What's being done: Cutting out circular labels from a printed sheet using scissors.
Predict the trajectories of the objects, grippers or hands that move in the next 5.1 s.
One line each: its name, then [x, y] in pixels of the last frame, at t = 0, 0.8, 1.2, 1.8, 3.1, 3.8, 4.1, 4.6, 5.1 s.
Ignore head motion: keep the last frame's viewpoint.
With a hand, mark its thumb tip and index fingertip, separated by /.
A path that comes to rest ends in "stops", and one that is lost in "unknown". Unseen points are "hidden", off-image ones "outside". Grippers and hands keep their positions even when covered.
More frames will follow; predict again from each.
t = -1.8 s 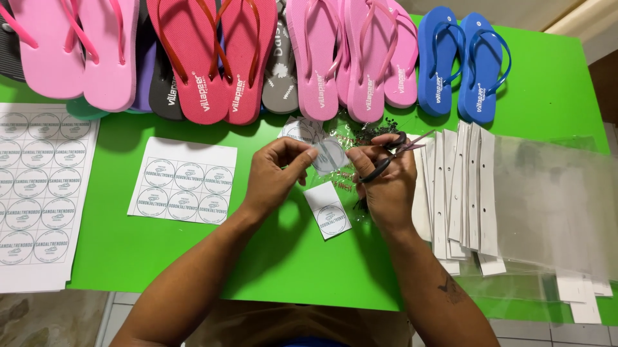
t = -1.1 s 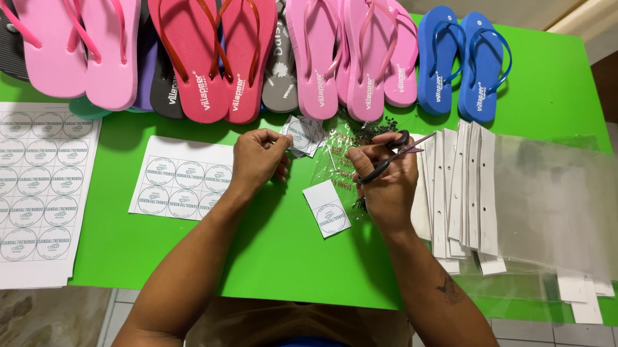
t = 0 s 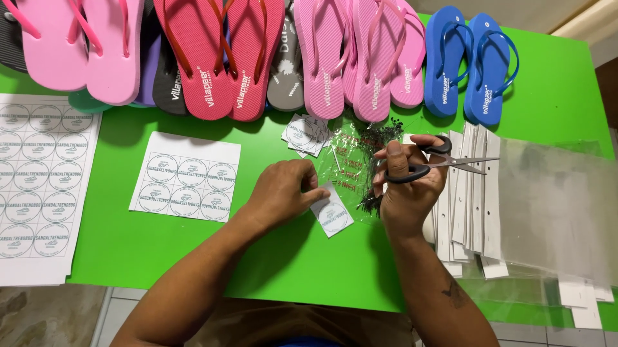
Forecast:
black-handled scissors: [436, 162] [424, 158] [404, 154] [381, 159] [352, 166] [328, 186] stops
white paper piece with round logo: [330, 210] [338, 156] [336, 152] [321, 147] [308, 130] [317, 138] stops
left hand: [326, 196]/[310, 189] [321, 146]/[306, 150] [315, 141]/[307, 145] [316, 145]/[309, 149] [307, 137]/[299, 144] [318, 144]/[311, 150] stops
right hand: [397, 142]/[414, 140] [380, 144]/[401, 136] [363, 148]/[386, 138] [341, 165]/[362, 146] [348, 162]/[323, 179] [318, 190]/[321, 216] [317, 189]/[324, 217] stops

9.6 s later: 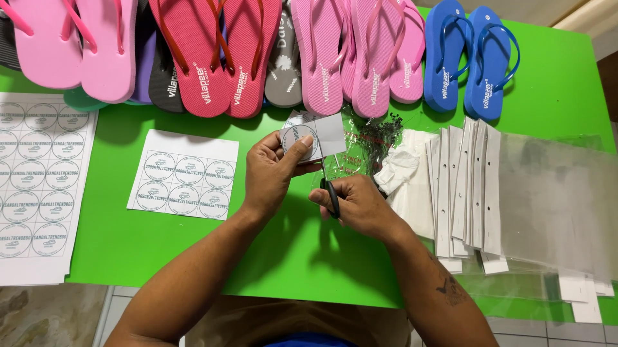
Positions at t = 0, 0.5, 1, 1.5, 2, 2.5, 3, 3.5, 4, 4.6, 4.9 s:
white paper piece with round logo: [311, 139] [312, 144] [312, 144] [312, 144] [310, 145] [312, 150] [312, 149] [311, 148] [313, 153] stops

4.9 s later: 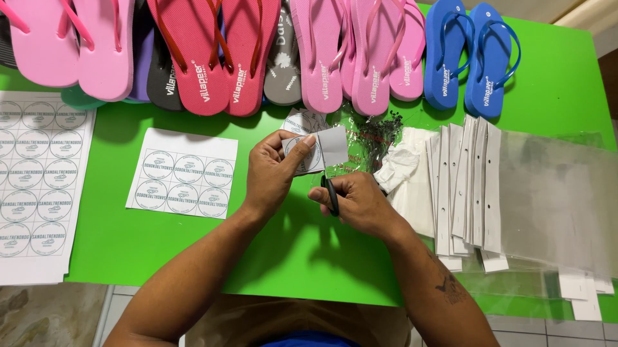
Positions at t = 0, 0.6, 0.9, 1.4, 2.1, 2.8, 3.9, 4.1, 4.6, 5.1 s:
black-handled scissors: [326, 176] [327, 177] [327, 176] [326, 176] [329, 176] [366, 162] [382, 154] [347, 162] [326, 180] [326, 178]
white paper piece with round logo: [313, 151] [313, 155] [313, 154] [314, 154] [305, 157] [308, 157] [319, 151] [306, 139] [300, 137] [301, 137]
left hand: [311, 138]/[306, 143] [314, 141]/[309, 144] [314, 142]/[310, 144] [314, 141]/[309, 143] [317, 141]/[312, 143] [316, 138]/[312, 141] [325, 152]/[318, 159] [315, 140]/[310, 148] [308, 135]/[303, 141] [309, 137]/[304, 142]
right hand: [308, 191]/[324, 214] [309, 189]/[323, 213] [309, 189]/[323, 213] [309, 188]/[324, 212] [312, 182]/[321, 210] [325, 171]/[343, 153] [343, 158]/[361, 144] [331, 169]/[327, 173] [316, 187]/[322, 210] [316, 186]/[324, 211]

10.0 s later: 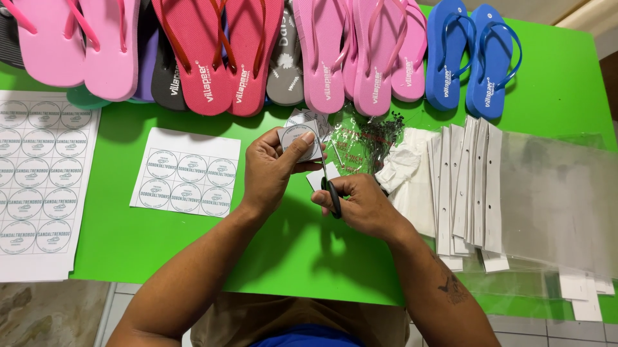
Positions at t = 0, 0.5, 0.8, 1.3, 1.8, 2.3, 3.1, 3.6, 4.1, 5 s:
white paper piece with round logo: [299, 142] [299, 142] [302, 146] [301, 146] [302, 146] [304, 149] stops

